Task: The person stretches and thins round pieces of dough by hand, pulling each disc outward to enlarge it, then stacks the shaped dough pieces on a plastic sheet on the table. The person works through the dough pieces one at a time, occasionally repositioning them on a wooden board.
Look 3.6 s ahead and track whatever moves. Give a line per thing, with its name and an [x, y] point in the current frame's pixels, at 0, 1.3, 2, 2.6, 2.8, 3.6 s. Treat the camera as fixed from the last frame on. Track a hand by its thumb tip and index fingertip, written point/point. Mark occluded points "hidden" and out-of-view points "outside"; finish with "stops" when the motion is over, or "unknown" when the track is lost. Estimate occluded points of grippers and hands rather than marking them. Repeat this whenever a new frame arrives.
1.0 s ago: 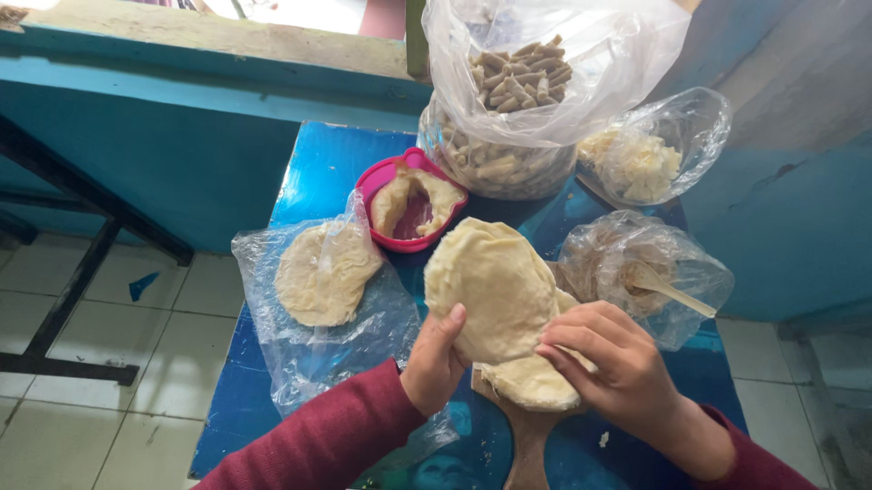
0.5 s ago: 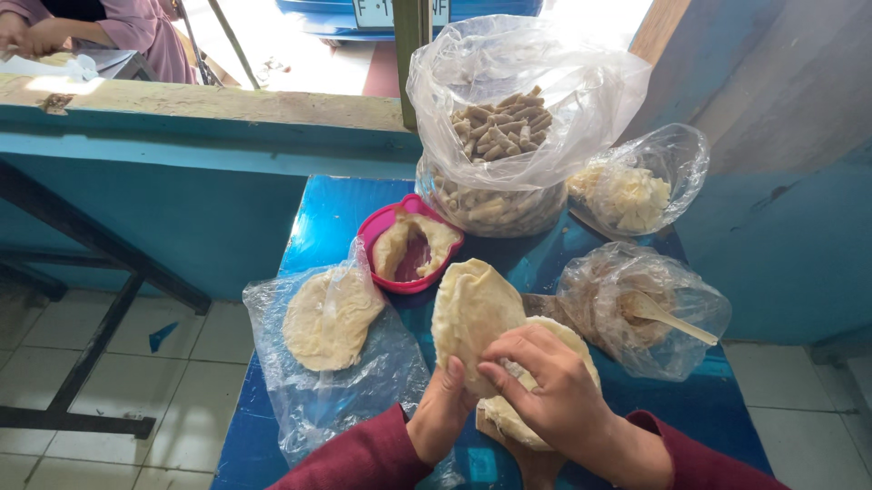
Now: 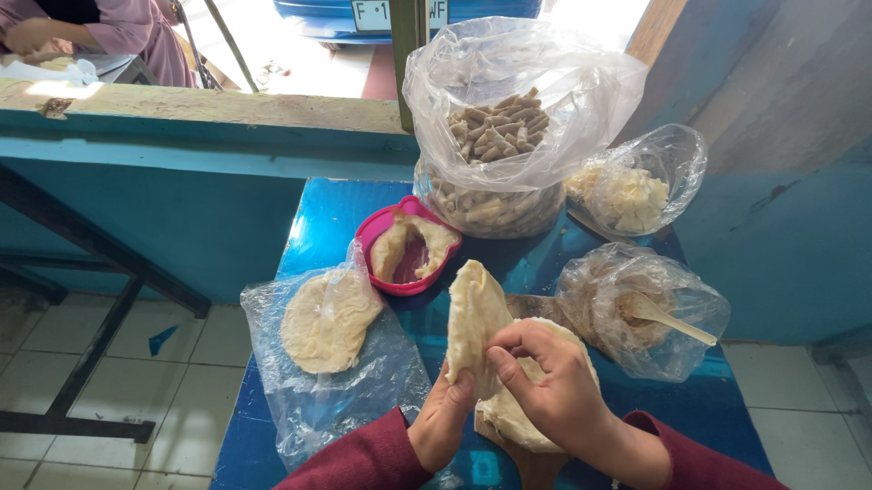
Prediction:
stack of round dough wrappers: [476, 324] [470, 328] [461, 332] [454, 330] [468, 333] [456, 324]
single thin dough sheet: hidden hidden [476, 344] [490, 324] [502, 322] [595, 294]
left hand: [465, 375]/[481, 335] [463, 372]/[465, 333] [456, 373]/[454, 334] [475, 365]/[441, 308] [482, 378]/[457, 317] [428, 337]/[443, 310]
right hand: [491, 361]/[495, 348] [483, 375]/[481, 363] [489, 351]/[493, 327] [500, 332]/[487, 319] [502, 328]/[500, 325] [652, 251]/[630, 256]

